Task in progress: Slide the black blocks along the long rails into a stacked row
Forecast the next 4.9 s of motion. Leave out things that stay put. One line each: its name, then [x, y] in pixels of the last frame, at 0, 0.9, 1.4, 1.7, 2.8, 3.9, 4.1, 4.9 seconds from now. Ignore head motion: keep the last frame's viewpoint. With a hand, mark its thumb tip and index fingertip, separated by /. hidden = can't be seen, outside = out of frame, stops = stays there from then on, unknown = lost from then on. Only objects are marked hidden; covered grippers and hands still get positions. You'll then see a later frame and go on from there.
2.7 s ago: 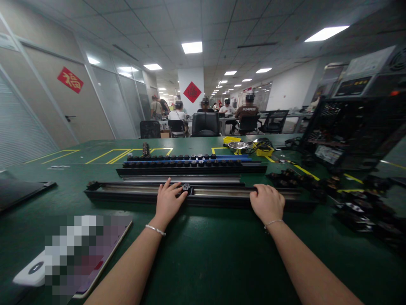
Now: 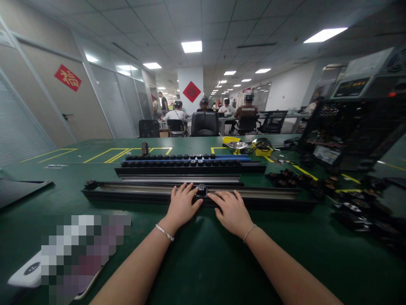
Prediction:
black slider block: [202, 190] [207, 190] [210, 190] [212, 190] [217, 190] [224, 190] [225, 190] [231, 191]
right hand: [217, 208]/[208, 196] [218, 205]/[210, 195] [220, 205]/[212, 195] [222, 205]/[214, 196] [229, 205]/[220, 197] [235, 203]/[227, 197] [238, 203]/[230, 197] [244, 202]/[236, 198]

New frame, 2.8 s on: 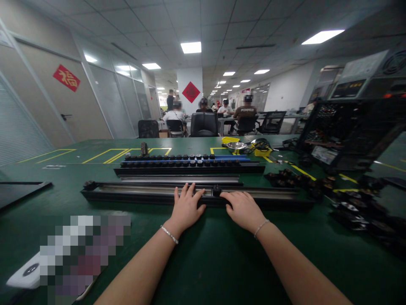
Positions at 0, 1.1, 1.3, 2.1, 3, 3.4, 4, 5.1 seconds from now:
black slider block: [216, 191] [223, 190] [225, 190] [231, 191] [237, 191] [239, 191] [244, 191] [253, 191]
right hand: [228, 205]/[220, 197] [235, 203]/[227, 197] [237, 203]/[229, 197] [243, 202]/[235, 198] [250, 202]/[241, 198] [253, 201]/[244, 198] [254, 193]/[248, 192] [250, 190]/[248, 188]

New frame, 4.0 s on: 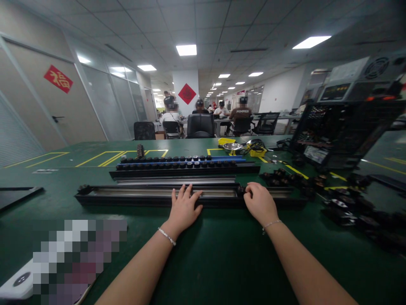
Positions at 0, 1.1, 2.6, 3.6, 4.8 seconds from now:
black slider block: [240, 191] [249, 190] [260, 189] [272, 188] [280, 189]
right hand: [249, 193]/[244, 192] [246, 190]/[244, 188] [256, 190]/[255, 188] [267, 189]/[268, 187] [275, 189]/[281, 185]

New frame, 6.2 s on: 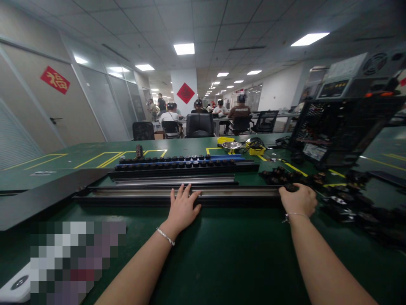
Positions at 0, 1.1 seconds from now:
black slider block: [292, 188] [307, 190]
right hand: [282, 189]/[291, 185] [295, 188]/[302, 187]

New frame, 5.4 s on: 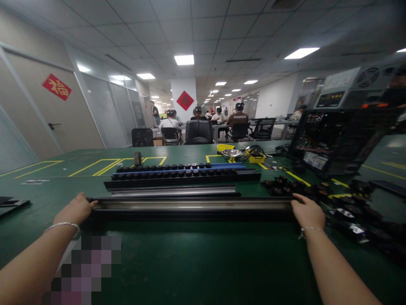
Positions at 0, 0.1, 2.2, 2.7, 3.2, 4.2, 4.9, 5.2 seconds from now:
black slider block: [91, 202] [92, 202] [107, 202] [107, 204] [109, 203] hidden hidden [121, 202]
left hand: [97, 198]/[86, 199] [96, 199]/[86, 200] [104, 205]/[101, 206] [102, 210]/[102, 207] [94, 218]/[102, 215] unknown

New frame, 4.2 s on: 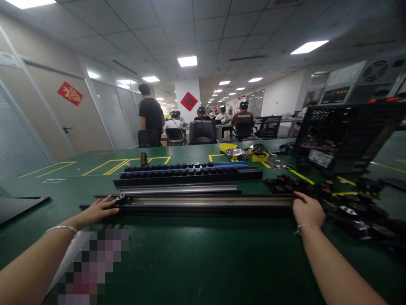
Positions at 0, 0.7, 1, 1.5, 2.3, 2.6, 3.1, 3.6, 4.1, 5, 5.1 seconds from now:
black slider block: hidden hidden [129, 198] [129, 199] [138, 200] [143, 200] [148, 199] [153, 200] [158, 200] [168, 199] [168, 199]

